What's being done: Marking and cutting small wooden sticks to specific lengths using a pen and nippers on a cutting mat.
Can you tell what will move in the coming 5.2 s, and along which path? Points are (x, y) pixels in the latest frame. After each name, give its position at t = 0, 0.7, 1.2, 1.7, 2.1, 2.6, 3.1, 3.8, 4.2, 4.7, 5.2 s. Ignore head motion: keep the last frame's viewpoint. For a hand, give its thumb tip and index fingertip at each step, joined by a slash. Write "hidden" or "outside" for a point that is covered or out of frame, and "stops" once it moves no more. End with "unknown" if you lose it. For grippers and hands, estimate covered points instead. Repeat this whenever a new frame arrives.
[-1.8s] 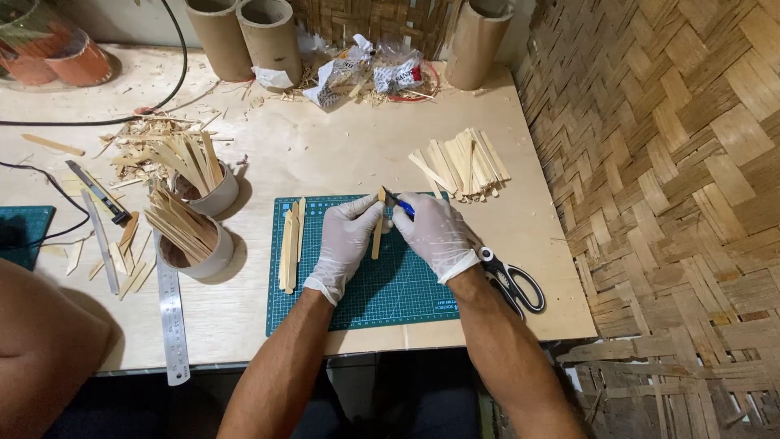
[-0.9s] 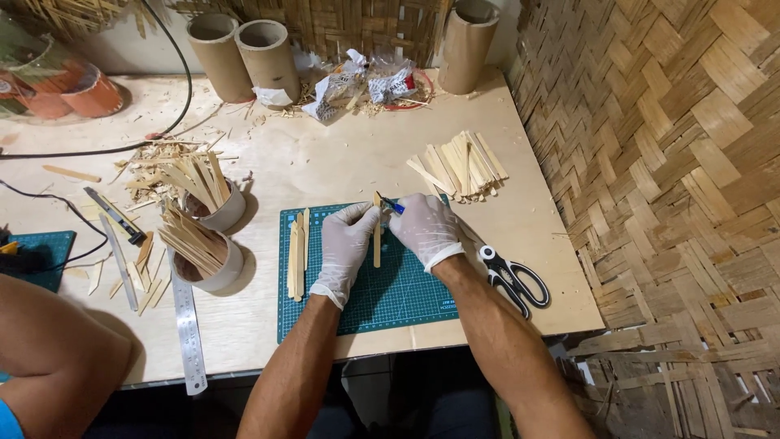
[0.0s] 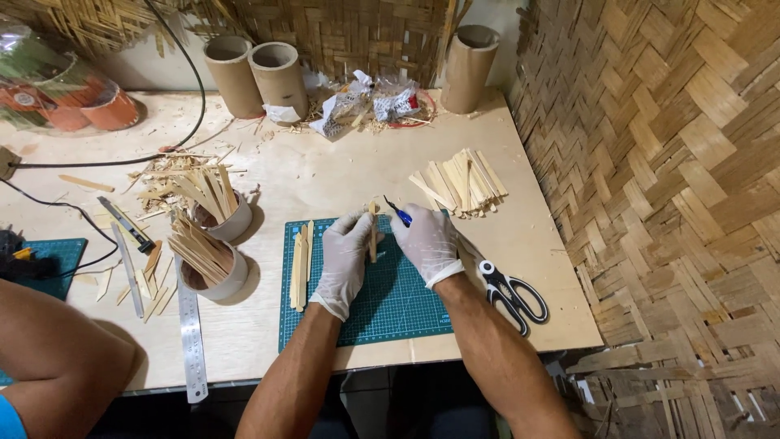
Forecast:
blue-handled nippers: (400, 215) (399, 220) (399, 221) (398, 219) (392, 218) (395, 217) (442, 191) (413, 205) (402, 211) (401, 217) (401, 219)
wooden craft stick: (431, 193) (431, 193) (431, 193) (431, 193) (431, 193) (431, 193) (431, 193) (376, 215) (367, 208) (372, 228) (375, 236)
left hand: (375, 212)/(375, 210) (382, 217)/(380, 207) (382, 217)/(382, 209) (381, 218)/(379, 211) (378, 218)/(377, 211) (372, 215)/(367, 209) (331, 233)/(318, 221) (361, 208)/(359, 194) (376, 211)/(371, 197) (383, 213)/(376, 203) (383, 214)/(378, 203)
right hand: (386, 213)/(399, 224) (385, 221)/(395, 227) (390, 223)/(397, 227) (388, 222)/(397, 233) (385, 221)/(396, 226) (385, 214)/(398, 223) (449, 203)/(447, 196) (377, 219)/(390, 221) (378, 221)/(387, 231) (385, 212)/(391, 218) (383, 217)/(390, 221)

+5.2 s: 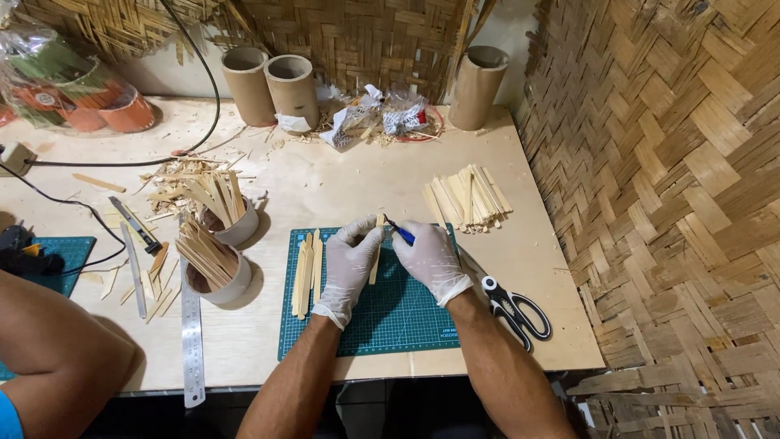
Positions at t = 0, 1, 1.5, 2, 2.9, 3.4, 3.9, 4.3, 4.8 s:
left hand: (386, 227)/(381, 216) (387, 228)/(382, 217) (388, 229)/(385, 218) (385, 230)/(383, 218) (385, 230)/(380, 216) (385, 229)/(378, 215) (370, 222)/(376, 212) (380, 224)/(380, 217) (381, 228)/(381, 220)

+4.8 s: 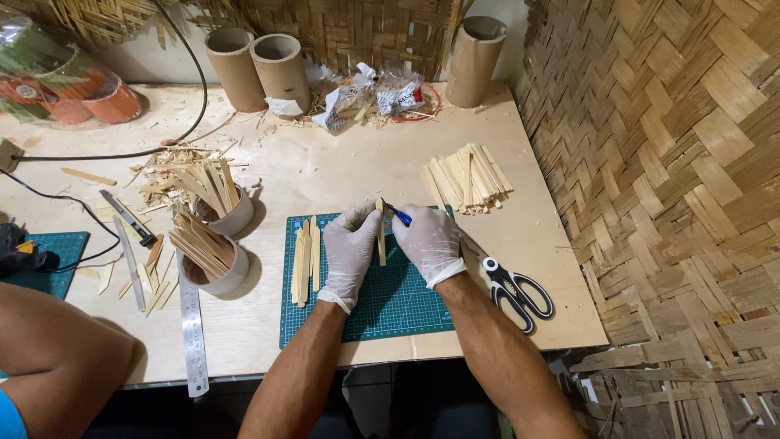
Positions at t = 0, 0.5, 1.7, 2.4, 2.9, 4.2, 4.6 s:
blue-handled nippers: (401, 216) (399, 217) (398, 214) (421, 200) (477, 186) (469, 179) (414, 199)
wooden craft stick: (380, 232) (377, 234) (378, 236) hidden hidden (319, 248) (319, 248)
wooden craft stick: hidden hidden hidden hidden hidden (446, 147) (382, 185)
left hand: (380, 210)/(380, 203) (377, 211)/(377, 200) (383, 212)/(376, 202) (356, 207)/(355, 192) (330, 219)/(325, 206) (406, 201)/(404, 186) (375, 174)/(368, 164)
right hand: (389, 213)/(396, 217) (390, 215)/(396, 216) (387, 217)/(398, 227) (410, 199)/(417, 205) (467, 197)/(468, 196) (458, 175)/(462, 183) (398, 210)/(405, 226)

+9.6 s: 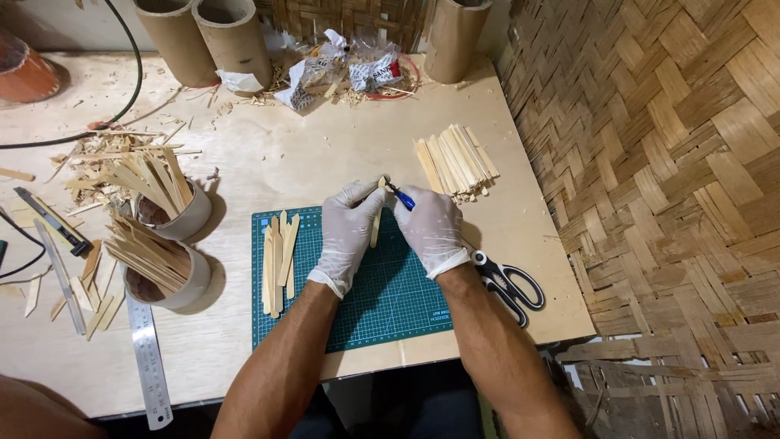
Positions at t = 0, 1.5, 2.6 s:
left hand: (390, 190)/(384, 175) (391, 189)/(382, 176) (345, 195)/(336, 178)

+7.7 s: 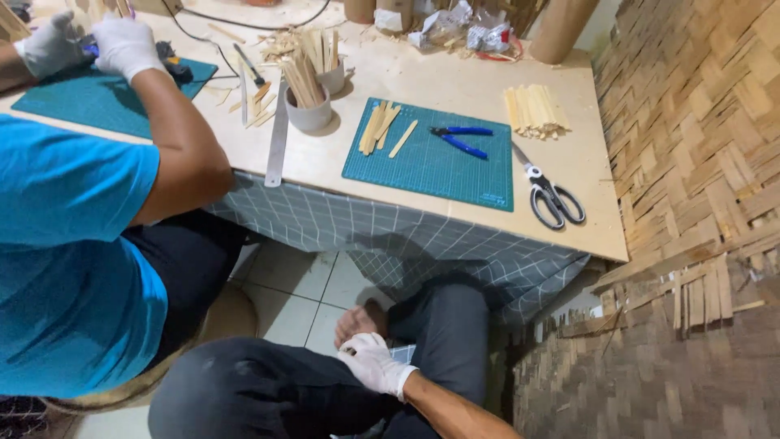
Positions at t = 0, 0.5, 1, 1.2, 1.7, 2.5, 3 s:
blue-handled nippers: (459, 138) (459, 138) (456, 131) (451, 134) (461, 123) (493, 83) (496, 82)
bunch of trimmed wooden sticks: (378, 127) (378, 127) (378, 127) (378, 127) (384, 126) (390, 69) (385, 110)
right hand: (354, 321)/(353, 331) (371, 273)/(364, 265) (456, 145)/(465, 115) (453, 148)/(465, 123) (455, 132)/(466, 130) (504, 78)/(472, 81) (498, 80)/(485, 77)

